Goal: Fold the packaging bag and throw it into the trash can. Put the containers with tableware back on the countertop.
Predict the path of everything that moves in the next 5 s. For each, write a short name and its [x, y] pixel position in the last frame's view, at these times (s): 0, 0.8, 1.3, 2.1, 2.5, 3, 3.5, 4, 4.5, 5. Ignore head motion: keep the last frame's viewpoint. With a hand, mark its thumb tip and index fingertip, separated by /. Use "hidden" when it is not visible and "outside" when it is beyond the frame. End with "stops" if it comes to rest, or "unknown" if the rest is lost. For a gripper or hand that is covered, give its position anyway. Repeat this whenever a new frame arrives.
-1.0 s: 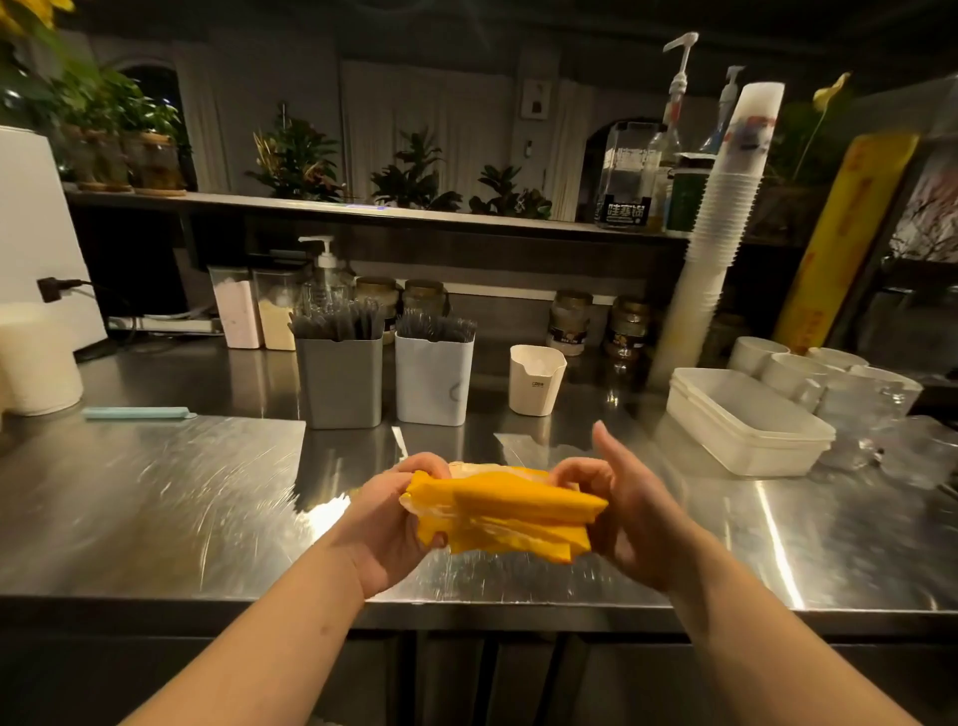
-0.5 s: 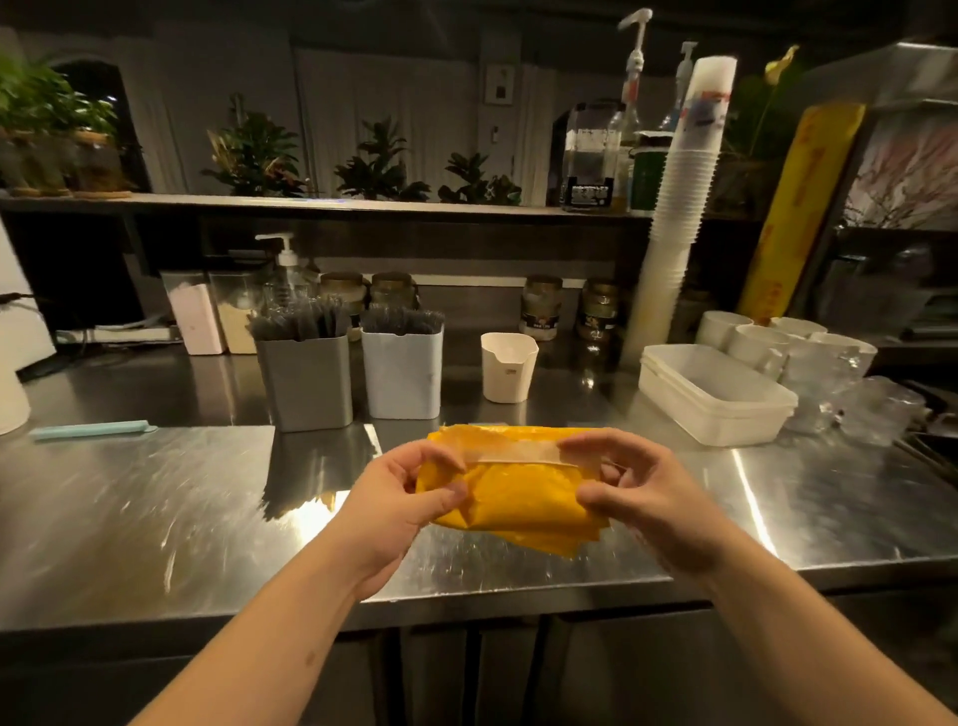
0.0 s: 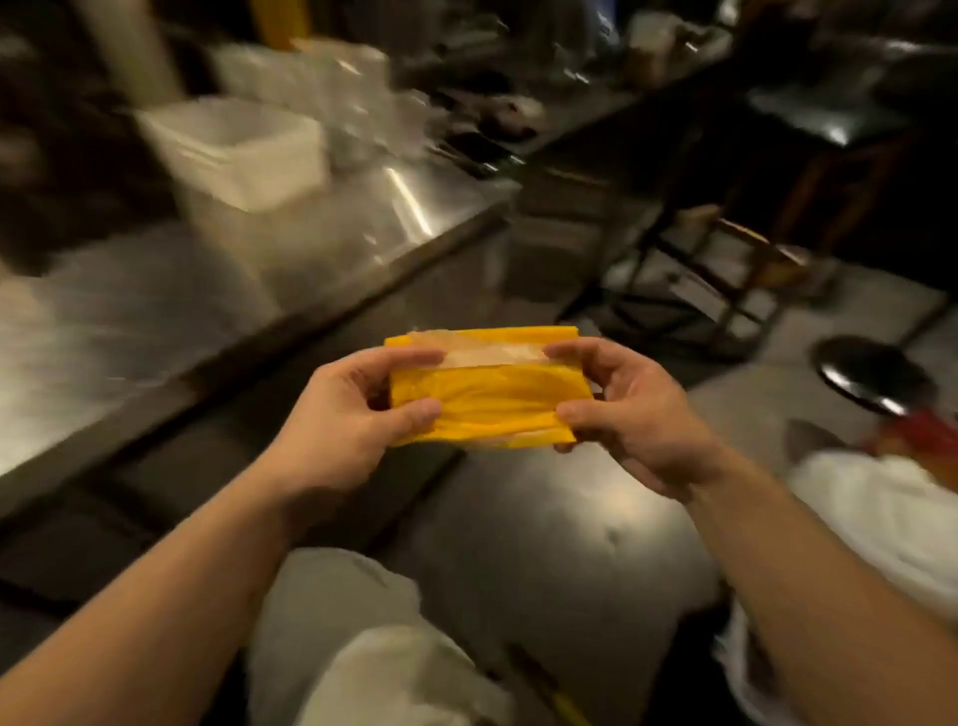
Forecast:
yellow packaging bag: [486, 388] [814, 688] [808, 702] hidden hidden hidden hidden hidden hidden hidden
left hand: [447, 413]/[449, 360] [746, 633]/[759, 629] [749, 597]/[757, 593] outside outside outside unknown
right hand: [555, 418]/[546, 361] [831, 697]/[822, 676] [818, 632]/[822, 625] [7, 168]/[20, 200] outside outside unknown

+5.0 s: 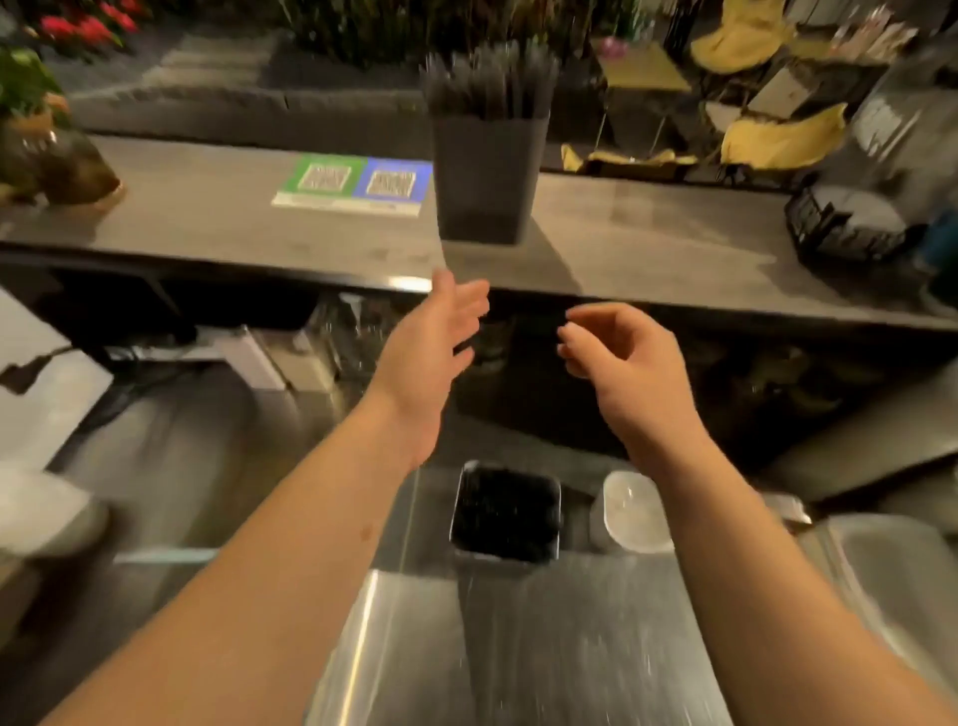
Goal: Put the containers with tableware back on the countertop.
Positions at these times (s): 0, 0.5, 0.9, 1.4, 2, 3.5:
light gray container of plastic forks: [506, 516] [500, 521] [619, 348] [624, 181] stops
small white plastic container: [632, 513] [632, 513] [632, 513] [632, 513] [632, 513] [750, 207]
left hand: [439, 280]/[486, 291] [455, 493]/[489, 495] [545, 236]/[640, 265] [601, 26]/[575, 93] [602, 147]/[611, 174] [774, 113]/[730, 162]
right hand: [561, 328]/[560, 319] [553, 510]/[533, 498] [769, 242]/[664, 287] [733, 52]/[690, 134] [764, 118]/[713, 155] [858, 132]/[807, 170]

